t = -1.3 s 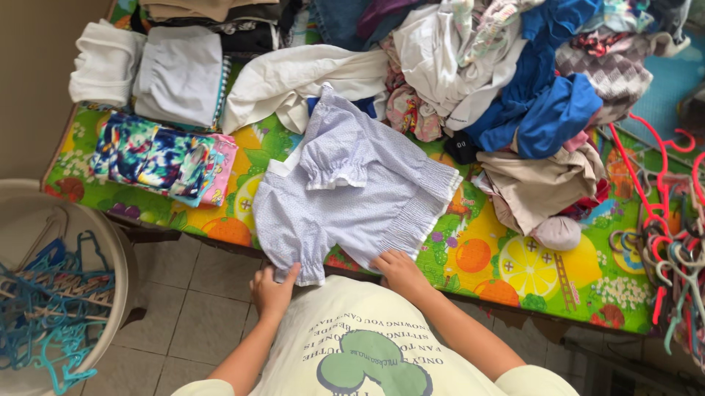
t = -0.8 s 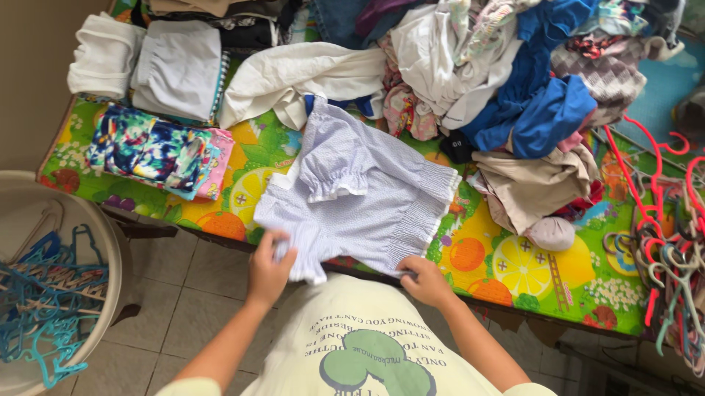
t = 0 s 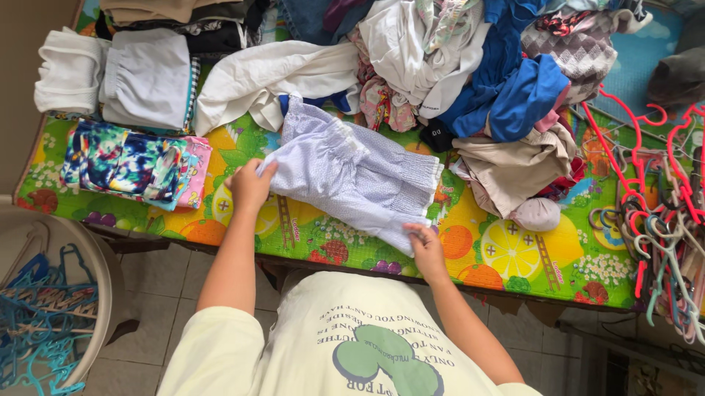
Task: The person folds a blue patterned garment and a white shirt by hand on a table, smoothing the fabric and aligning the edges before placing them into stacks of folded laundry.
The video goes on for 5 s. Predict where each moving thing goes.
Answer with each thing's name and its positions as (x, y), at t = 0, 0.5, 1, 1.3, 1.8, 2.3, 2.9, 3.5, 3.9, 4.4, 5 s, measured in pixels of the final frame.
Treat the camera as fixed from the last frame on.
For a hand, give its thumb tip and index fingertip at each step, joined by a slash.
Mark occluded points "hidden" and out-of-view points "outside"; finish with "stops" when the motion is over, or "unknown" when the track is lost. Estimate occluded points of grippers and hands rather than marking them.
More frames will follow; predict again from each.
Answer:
light blue striped blouse with white trim: (350, 176) (354, 207) (354, 207) (353, 207) (354, 206) (353, 206) (358, 209) (340, 204) (338, 201) (335, 198) (327, 193)
left hand: (279, 170)/(265, 165) (283, 243)/(267, 219) (352, 232)/(348, 196) (353, 232)/(348, 198) (352, 233)/(348, 200) (349, 237)/(354, 199) (328, 209)/(331, 193) (307, 225)/(310, 201) (314, 207)/(303, 200) (305, 188)/(298, 184) (379, 195)/(391, 187)
right hand: (410, 239)/(404, 228) (425, 245)/(439, 226) (427, 200)/(447, 203) (424, 188)/(434, 200) (418, 193)/(433, 195) (429, 193)/(431, 196) (377, 193)/(388, 170) (342, 236)/(336, 213) (327, 245)/(320, 220) (320, 261)/(308, 234) (336, 257)/(334, 246)

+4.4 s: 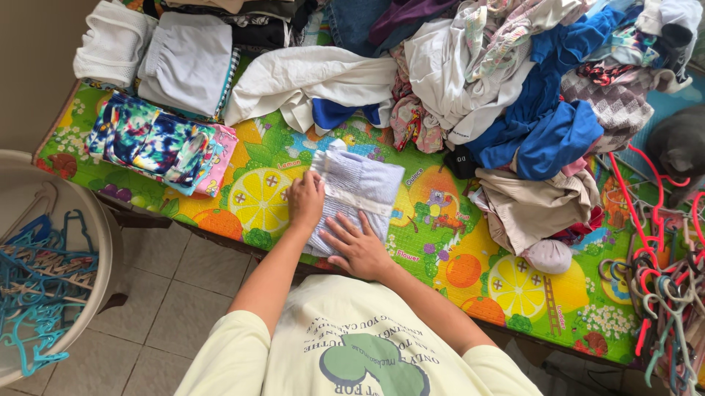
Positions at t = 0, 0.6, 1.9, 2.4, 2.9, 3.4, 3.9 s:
light blue striped blouse with white trim: (355, 200) (347, 194) (153, 107) (173, 147) (180, 156) (179, 158) (160, 148)
left hand: (325, 185)/(318, 181) (395, 203)/(408, 198) (82, 143)/(86, 144) (150, 153)/(133, 132) (211, 170)/(190, 130) (202, 162)/(184, 132) (246, 173)/(247, 166)
right hand: (330, 259)/(323, 231) (346, 258)/(346, 247) (241, 184)/(232, 176) (214, 181)/(223, 167) (200, 183)/(205, 149) (244, 170)/(247, 138) (440, 123)/(460, 110)

